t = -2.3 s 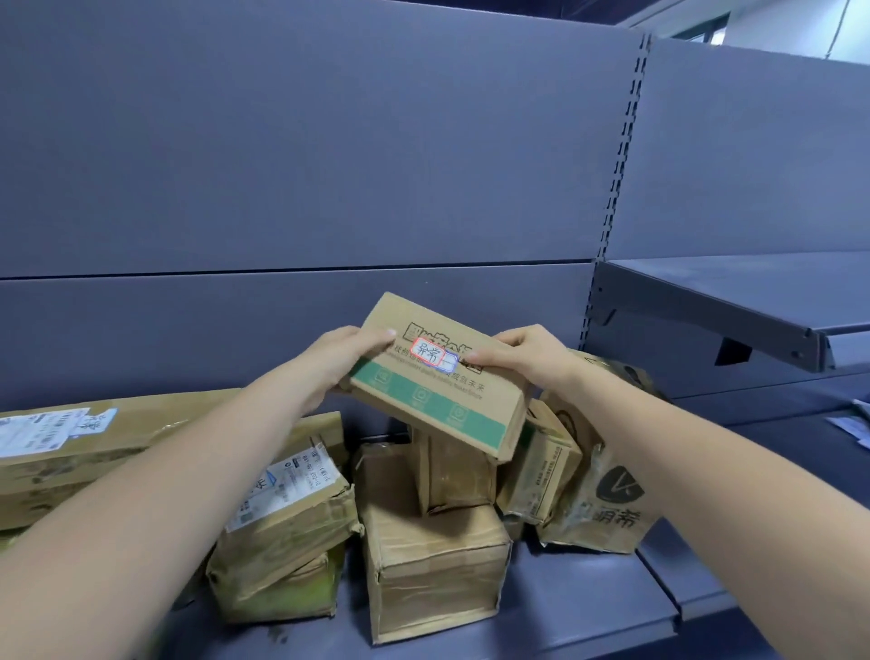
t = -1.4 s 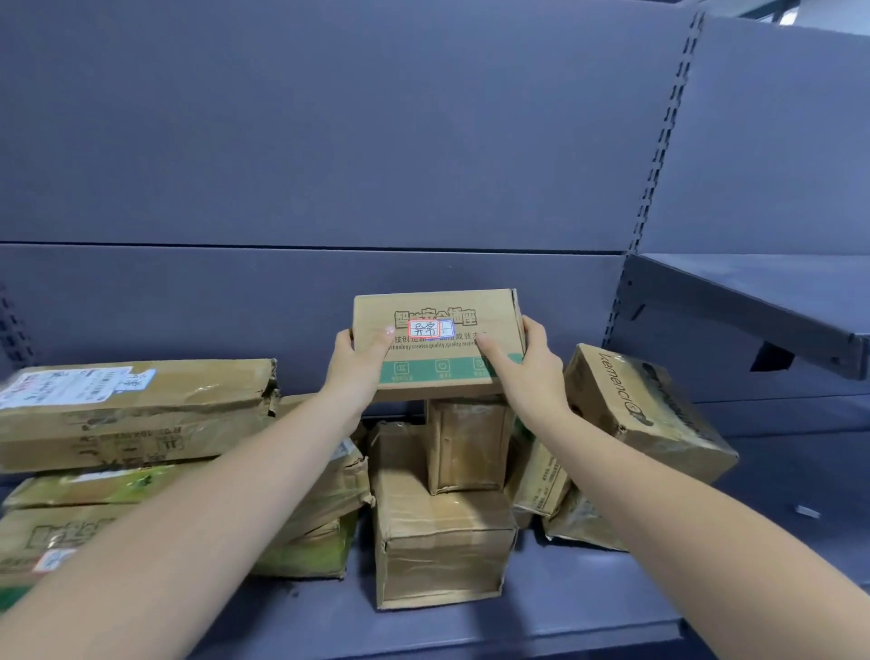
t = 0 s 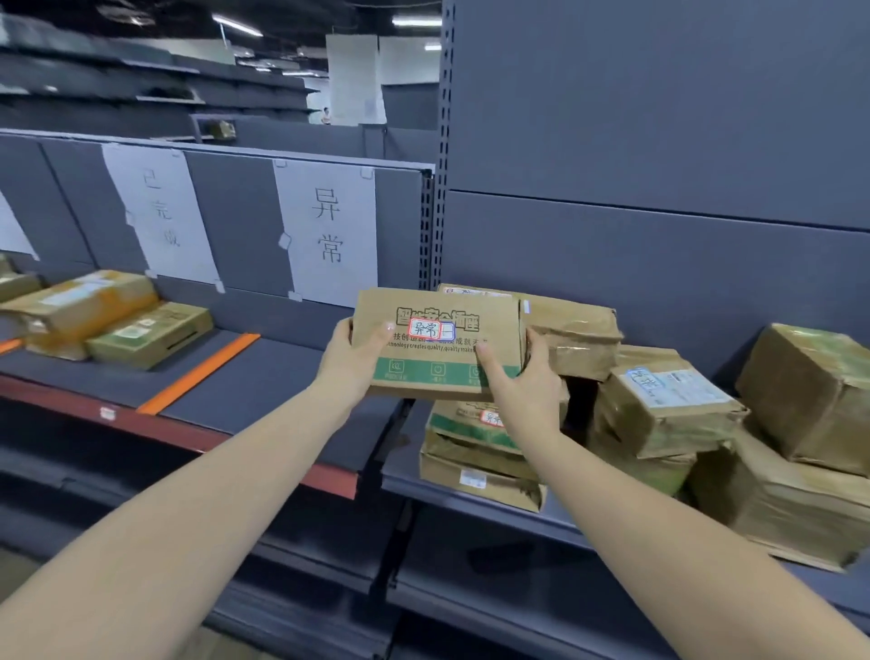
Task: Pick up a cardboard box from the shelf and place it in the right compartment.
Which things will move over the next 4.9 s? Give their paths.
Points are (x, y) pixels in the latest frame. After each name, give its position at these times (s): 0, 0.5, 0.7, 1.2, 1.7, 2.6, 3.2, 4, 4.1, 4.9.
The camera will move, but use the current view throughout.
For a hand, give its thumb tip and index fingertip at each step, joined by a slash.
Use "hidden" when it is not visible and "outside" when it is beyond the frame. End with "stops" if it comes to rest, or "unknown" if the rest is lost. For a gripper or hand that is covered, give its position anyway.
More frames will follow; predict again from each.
flat cardboard box with green stripe: (436, 342) (373, 337) (357, 331) (339, 328) (313, 337) (299, 367) (300, 366) (285, 353) (294, 348) (294, 348)
left hand: (388, 319)/(374, 319) (325, 312)/(316, 315) (312, 303)/(304, 307) (293, 301)/(289, 307) (264, 303)/(264, 308) (248, 335)/(256, 333) (248, 336)/(253, 337) (266, 327)/(273, 315) (279, 323)/(289, 311) (424, 364)/(430, 351)
right hand: (484, 342)/(522, 325) (406, 331)/(447, 319) (388, 324)/(427, 314) (356, 314)/(390, 306) (310, 320)/(338, 322) (300, 350)/(331, 350) (300, 353)/(333, 351) (318, 339)/(348, 339) (326, 336)/(356, 336) (459, 389)/(487, 383)

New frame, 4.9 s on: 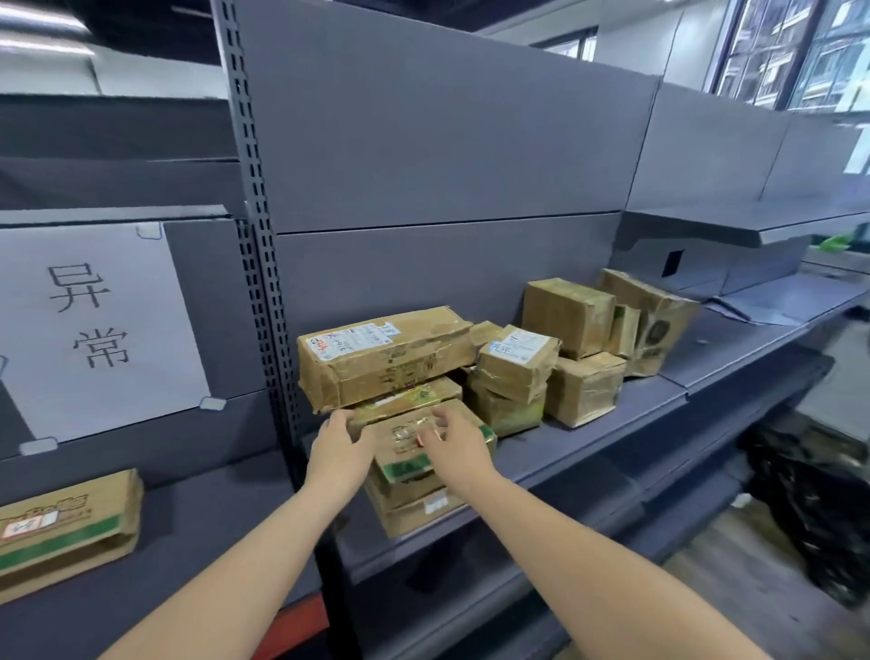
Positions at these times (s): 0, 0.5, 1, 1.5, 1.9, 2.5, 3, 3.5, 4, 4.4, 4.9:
long cardboard box with white shipping label: (386, 355) (386, 355) (386, 355) (387, 362) (388, 364) (402, 347) (440, 356) (467, 362) (457, 375) (452, 385) (451, 388)
left hand: (368, 422)/(353, 408) (416, 384)/(395, 374) (370, 309)/(355, 303) (354, 325)/(350, 322) (356, 325)/(357, 327) (375, 316)/(368, 320) (429, 335)/(418, 353) (488, 361)/(474, 342) (508, 405)/(455, 362) (506, 413)/(432, 373) (500, 423)/(428, 385)
right hand: (423, 424)/(433, 407) (481, 400)/(488, 384) (440, 352)/(454, 346) (391, 344)/(432, 354) (384, 341)/(434, 352) (407, 326)/(453, 328) (471, 334)/(487, 332) (500, 354)/(502, 351) (493, 376)/(490, 362) (489, 384)/(487, 369) (489, 391)/(487, 380)

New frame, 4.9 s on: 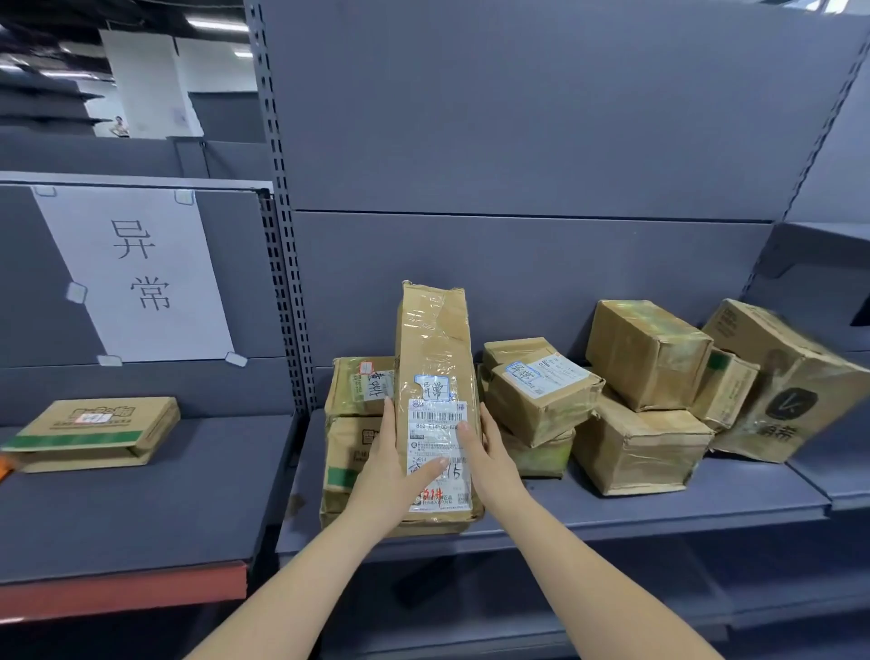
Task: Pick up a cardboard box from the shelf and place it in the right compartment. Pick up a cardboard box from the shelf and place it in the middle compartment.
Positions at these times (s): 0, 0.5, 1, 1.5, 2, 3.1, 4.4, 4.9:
long cardboard box with white shipping label: (436, 403) (423, 390) (335, 388) (211, 422) (179, 474) (192, 478) (195, 466) (195, 466)
left hand: (452, 460)/(388, 392) (442, 452)/(388, 385) (323, 465)/(279, 381) (165, 499)/(125, 418) (128, 509)/(112, 482) (162, 481)/(143, 477) (166, 456)/(168, 438) (335, 469)/(336, 449)
right hand: (454, 418)/(476, 404) (450, 409)/(471, 389) (344, 414)/(381, 388) (197, 448)/(255, 420) (174, 488)/(203, 480) (188, 463)/(218, 463) (207, 463)/(231, 443) (384, 488)/(398, 460)

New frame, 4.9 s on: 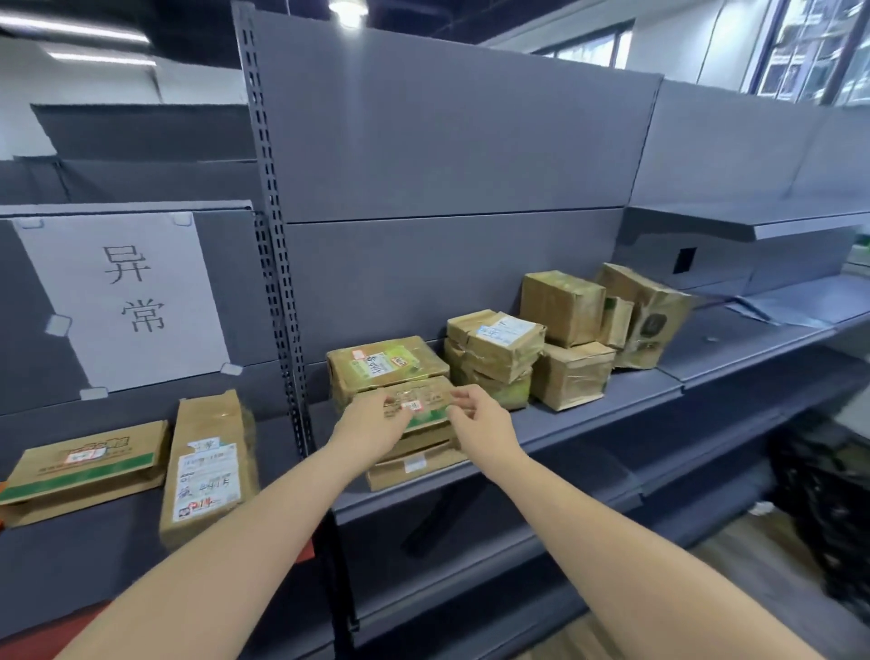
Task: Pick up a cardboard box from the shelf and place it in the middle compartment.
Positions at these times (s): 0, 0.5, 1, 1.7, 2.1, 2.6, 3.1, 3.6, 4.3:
taped brown box with pale label and red sticker: (561, 306) (561, 306) (561, 306) (556, 313) (548, 319) (538, 321) (530, 319) (519, 318) (537, 313)
left hand: (410, 403)/(396, 397) (579, 384)/(560, 379) (636, 343)/(615, 338) (602, 282)/(575, 278) (611, 275)/(570, 275) (601, 285)/(561, 281) (584, 279)/(544, 274) (574, 279)/(532, 280) (580, 277)/(549, 288)
right hand: (452, 405)/(449, 390) (629, 387)/(618, 374) (672, 362)/(665, 347) (626, 303)/(625, 293) (607, 301)/(606, 287) (599, 308)/(592, 293) (599, 300)/(583, 301) (582, 302)/(572, 313) (597, 292)/(586, 307)

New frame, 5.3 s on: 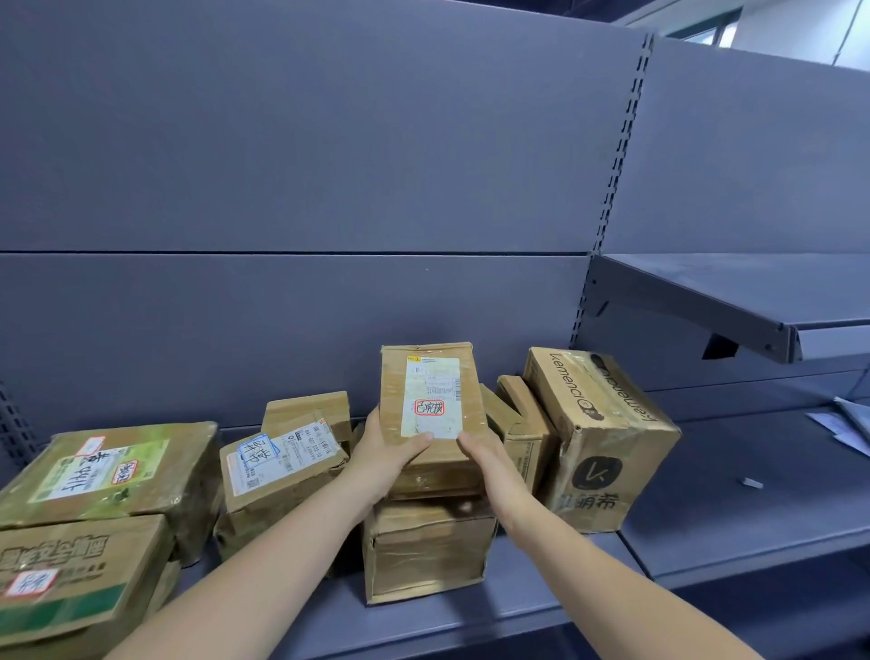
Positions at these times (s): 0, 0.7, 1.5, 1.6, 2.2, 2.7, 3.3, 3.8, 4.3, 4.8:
taped brown box with pale label and red sticker: (432, 415) (425, 423) (425, 415) (422, 420) (296, 589) outside outside outside outside outside
left hand: (433, 436)/(409, 407) (423, 446)/(394, 415) (422, 447)/(393, 406) (420, 459)/(388, 415) outside/(238, 595) outside outside outside outside outside
right hand: (457, 428)/(461, 417) (454, 445)/(452, 432) (457, 445)/(455, 435) (453, 456)/(454, 440) outside/(372, 581) outside outside outside outside outside

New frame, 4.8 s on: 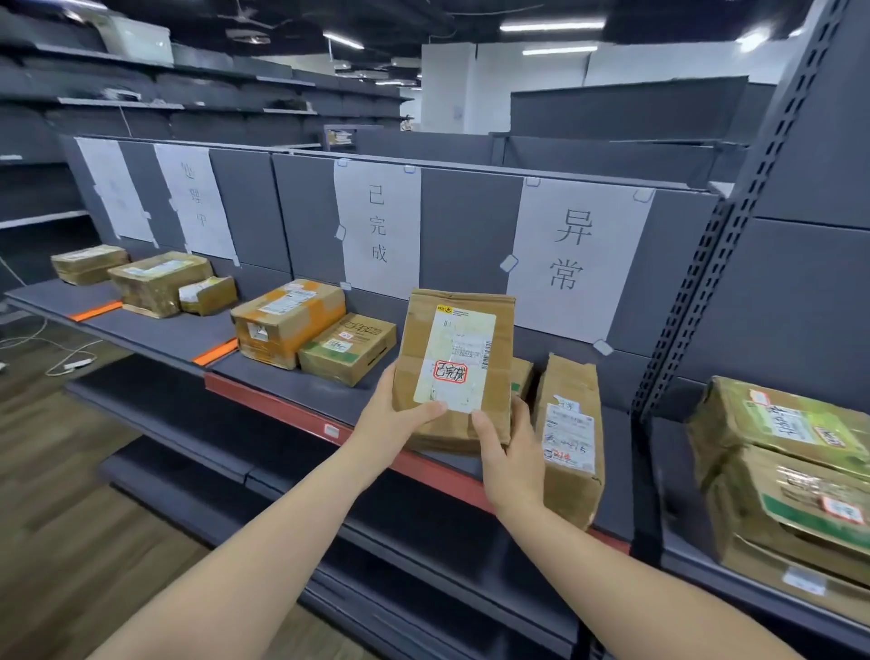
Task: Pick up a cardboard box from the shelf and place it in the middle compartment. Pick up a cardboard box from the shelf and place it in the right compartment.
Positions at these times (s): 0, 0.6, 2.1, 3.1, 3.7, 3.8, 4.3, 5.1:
taped brown box with pale label and red sticker: (454, 367) (336, 359) (337, 307) (333, 304) (327, 303) (322, 299) (321, 296) hidden
left hand: (446, 405)/(420, 360) (331, 386)/(318, 349) (325, 311)/(319, 310) (323, 304)/(319, 290) (324, 297)/(322, 279) (329, 291)/(332, 276) (390, 306)/(407, 299) (593, 430)/(613, 415)
right hand: (474, 406)/(498, 387) (353, 397)/(385, 382) (349, 318)/(366, 322) (343, 312)/(360, 320) (345, 305)/(373, 315) (350, 305)/(381, 316) (406, 334)/(426, 334) (624, 479)/(654, 480)

